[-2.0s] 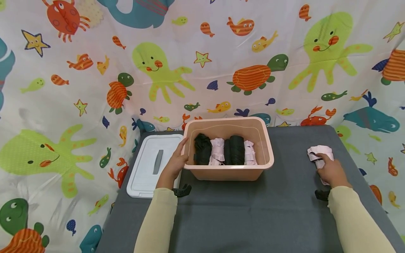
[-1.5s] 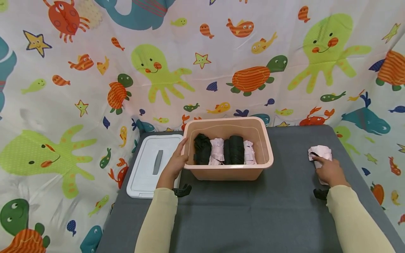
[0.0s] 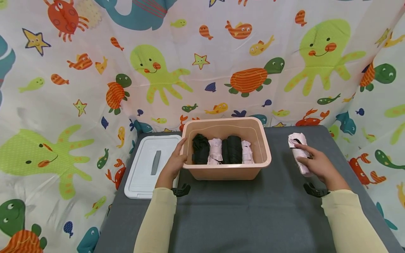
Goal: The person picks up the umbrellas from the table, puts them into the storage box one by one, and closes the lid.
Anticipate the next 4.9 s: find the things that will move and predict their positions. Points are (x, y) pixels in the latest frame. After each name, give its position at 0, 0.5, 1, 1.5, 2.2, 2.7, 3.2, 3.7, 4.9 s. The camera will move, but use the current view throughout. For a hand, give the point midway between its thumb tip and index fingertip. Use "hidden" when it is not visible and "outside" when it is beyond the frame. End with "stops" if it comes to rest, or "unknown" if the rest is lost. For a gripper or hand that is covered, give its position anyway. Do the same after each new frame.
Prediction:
folded pink umbrella: (301, 154) (292, 146) (283, 141) (271, 137) (251, 133) (240, 133) (235, 138) (229, 142) (222, 150)
right hand: (295, 149) (287, 143) (280, 139) (269, 135) (248, 132) (237, 133) (232, 138) (227, 143) (227, 143)

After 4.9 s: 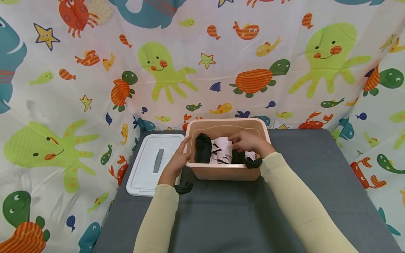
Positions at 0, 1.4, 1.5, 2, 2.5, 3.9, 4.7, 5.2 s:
white lid with gray handle: (157, 163) (157, 163) (157, 163) (157, 163) (158, 161) (149, 153) (154, 146) (158, 145)
left hand: (193, 145) (167, 152) (165, 155) (161, 160) (160, 163) (149, 152) (151, 146) (154, 146)
right hand: (231, 143) (251, 155) (253, 157) (257, 164) stops

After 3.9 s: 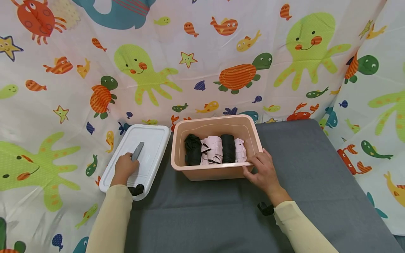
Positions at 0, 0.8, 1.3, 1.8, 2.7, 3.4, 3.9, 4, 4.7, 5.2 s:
white lid with gray handle: (136, 159) (140, 152) (144, 151) (148, 150) (160, 146) (171, 144) (181, 143) (183, 144) (191, 143) (194, 143)
left hand: (136, 158) (138, 151) (141, 151) (145, 149) (156, 143) (168, 141) (177, 141) (178, 141) (188, 140) (190, 140)

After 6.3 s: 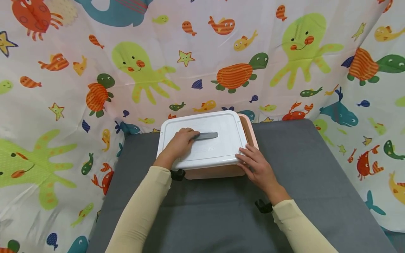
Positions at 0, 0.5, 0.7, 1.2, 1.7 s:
white lid with gray handle: (203, 139) (209, 138) (209, 138) (212, 137) (214, 139)
left hand: (199, 136) (205, 135) (206, 135) (209, 135) (211, 136)
right hand: (238, 161) (244, 162) (244, 161) (247, 161) (249, 161)

